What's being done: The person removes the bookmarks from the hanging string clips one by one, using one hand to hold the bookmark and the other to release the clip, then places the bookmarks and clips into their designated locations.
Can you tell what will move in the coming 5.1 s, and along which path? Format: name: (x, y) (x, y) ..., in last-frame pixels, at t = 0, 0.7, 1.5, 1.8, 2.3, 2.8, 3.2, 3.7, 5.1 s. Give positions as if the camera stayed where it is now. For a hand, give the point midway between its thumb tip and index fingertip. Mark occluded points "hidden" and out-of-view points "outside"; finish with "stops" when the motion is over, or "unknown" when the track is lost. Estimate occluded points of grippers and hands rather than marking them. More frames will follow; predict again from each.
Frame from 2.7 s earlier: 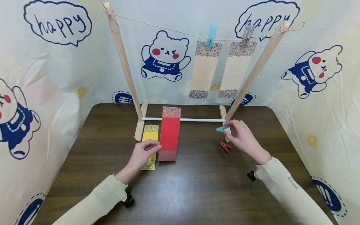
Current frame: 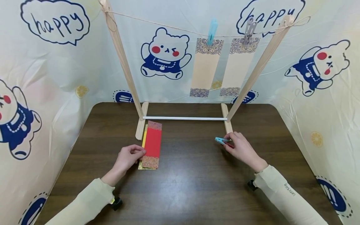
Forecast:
light blue clothespin: (221, 141) (220, 145) (220, 148) stops
left hand: (140, 152) (138, 155) (138, 153) (139, 152) (141, 149) (147, 144) (152, 136) (159, 126) (177, 105)
right hand: (220, 144) (218, 147) (218, 150) (219, 152) (219, 148) (217, 140) (216, 132) (215, 123) (218, 93)

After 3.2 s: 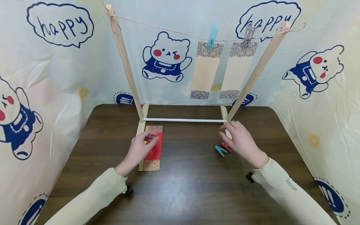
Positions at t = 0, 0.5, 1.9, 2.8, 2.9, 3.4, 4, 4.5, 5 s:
left hand: (152, 137) (160, 127) (178, 107) (184, 90) (186, 88) (189, 84) stops
right hand: (216, 133) (215, 124) (219, 94) (215, 57) (215, 52) (214, 28) (210, 24) (208, 25) (209, 28)

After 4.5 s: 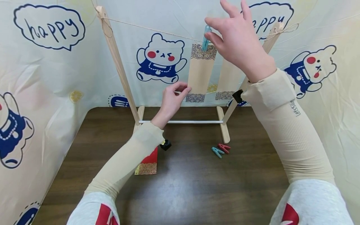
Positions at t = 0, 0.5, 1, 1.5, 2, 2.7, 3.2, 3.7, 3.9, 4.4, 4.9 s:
beige bookmark with patterned ends: (200, 74) (201, 76) (200, 75) (199, 73) (199, 74) (198, 77) (195, 80) (192, 84) (191, 86) (190, 92) (189, 97)
light blue clothespin: (206, 39) (206, 41) (205, 40) (206, 41) (205, 37) (209, 34) (213, 39) (212, 50) (212, 56) (212, 68) (212, 78)
left hand: (186, 87) (186, 88) (185, 88) (184, 87) (183, 87) (182, 90) (180, 93) (178, 96) (177, 98) (176, 104) (175, 108)
right hand: (202, 26) (203, 29) (203, 31) (205, 30) (205, 26) (211, 24) (214, 31) (213, 44) (212, 51) (211, 66) (212, 76)

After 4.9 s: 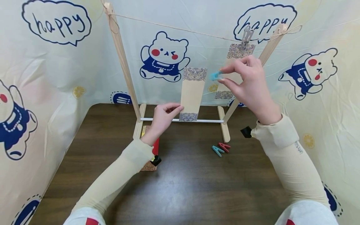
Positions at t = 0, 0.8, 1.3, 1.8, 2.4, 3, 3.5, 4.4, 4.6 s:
beige bookmark with patterned ends: (192, 95) (189, 101) (184, 105) (180, 110) (176, 116) (173, 122) (172, 127) (164, 135) (162, 139)
light blue clothespin: (215, 76) (217, 86) (219, 94) (217, 102) (217, 111) (217, 121) (215, 129) (213, 138) (213, 142)
left hand: (178, 106) (175, 112) (170, 116) (167, 121) (162, 127) (159, 133) (159, 137) (152, 145) (150, 148)
right hand: (216, 75) (218, 85) (218, 92) (215, 102) (218, 111) (218, 122) (216, 130) (213, 139) (213, 143)

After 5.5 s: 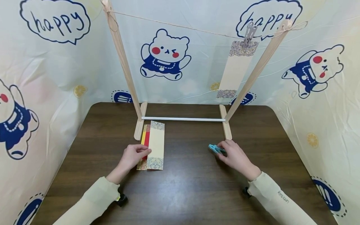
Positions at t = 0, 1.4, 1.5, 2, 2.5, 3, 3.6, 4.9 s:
beige bookmark with patterned ends: (156, 146) (154, 146) (155, 147) (157, 165) stops
left hand: (144, 151) (140, 153) (140, 152) (139, 152) (143, 148) (148, 145) (158, 135) (198, 99)
right hand: (213, 152) (211, 158) (211, 159) (210, 160) (212, 150) (220, 135) (228, 114) (252, 41)

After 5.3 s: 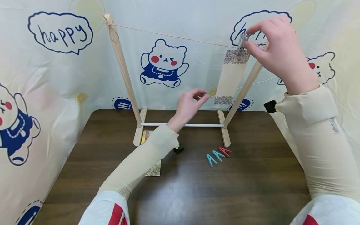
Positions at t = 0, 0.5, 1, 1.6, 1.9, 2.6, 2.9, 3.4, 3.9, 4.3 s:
cream bookmark with patterned ends: (231, 77) (231, 77) (232, 78) (230, 78) (230, 78) (229, 76) (229, 77) (227, 80) (225, 85) (222, 88)
gray clothespin: (242, 44) (242, 43) (242, 44) (242, 45) (243, 45) (242, 45) (242, 43) (245, 44) (246, 54) (245, 62)
left hand: (203, 95) (211, 91) (214, 91) (214, 92) (213, 92) (212, 91) (212, 91) (211, 93) (208, 98) (206, 100)
right hand: (243, 37) (240, 34) (238, 35) (239, 37) (241, 38) (242, 35) (242, 33) (247, 34) (247, 48) (246, 56)

